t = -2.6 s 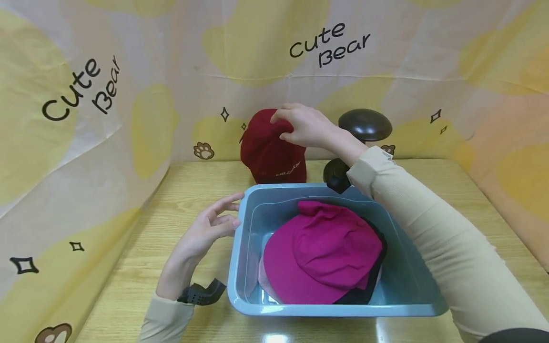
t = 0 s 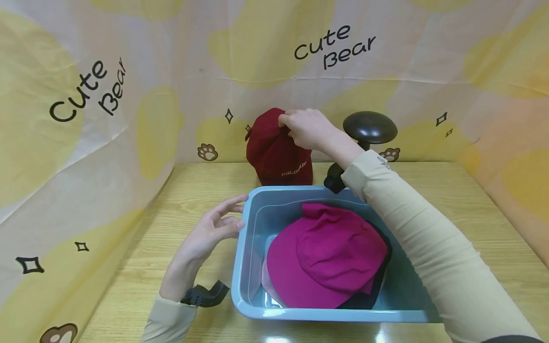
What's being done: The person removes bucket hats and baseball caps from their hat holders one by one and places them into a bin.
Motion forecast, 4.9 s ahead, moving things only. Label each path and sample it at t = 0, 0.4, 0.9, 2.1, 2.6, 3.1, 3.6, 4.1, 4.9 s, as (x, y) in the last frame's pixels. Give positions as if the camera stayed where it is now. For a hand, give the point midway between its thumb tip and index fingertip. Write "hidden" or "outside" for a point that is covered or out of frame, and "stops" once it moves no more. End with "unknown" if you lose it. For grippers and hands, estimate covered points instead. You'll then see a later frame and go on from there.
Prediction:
dark red Colorado baseball cap: (279, 148) (278, 147) (275, 146) (276, 143) (281, 141) (292, 139) (303, 133) (314, 125) (323, 122)
right hand: (283, 131) (281, 123) (279, 114) (279, 104) (289, 96) (303, 90) (318, 85) (334, 72) (344, 77)

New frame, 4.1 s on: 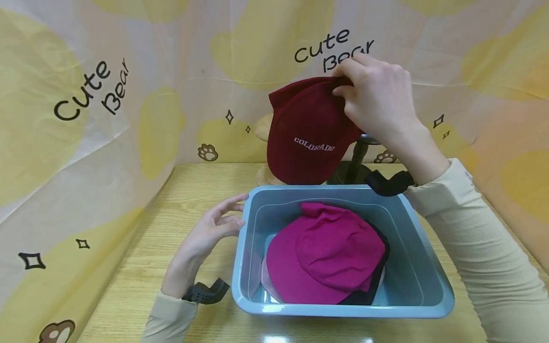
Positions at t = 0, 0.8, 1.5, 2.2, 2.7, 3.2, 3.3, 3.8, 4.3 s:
dark red Colorado baseball cap: (311, 130) (320, 127) (314, 131) (323, 173) (314, 205) (310, 217) (308, 219) (309, 234) (314, 240)
right hand: (331, 78) (341, 83) (348, 84) (341, 125) (325, 152) (319, 167) (318, 172) (313, 193) (332, 206)

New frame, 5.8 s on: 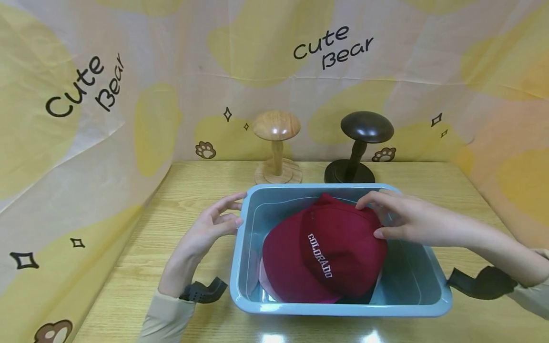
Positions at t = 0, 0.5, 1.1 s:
right hand: (361, 224) (351, 236) (344, 248)

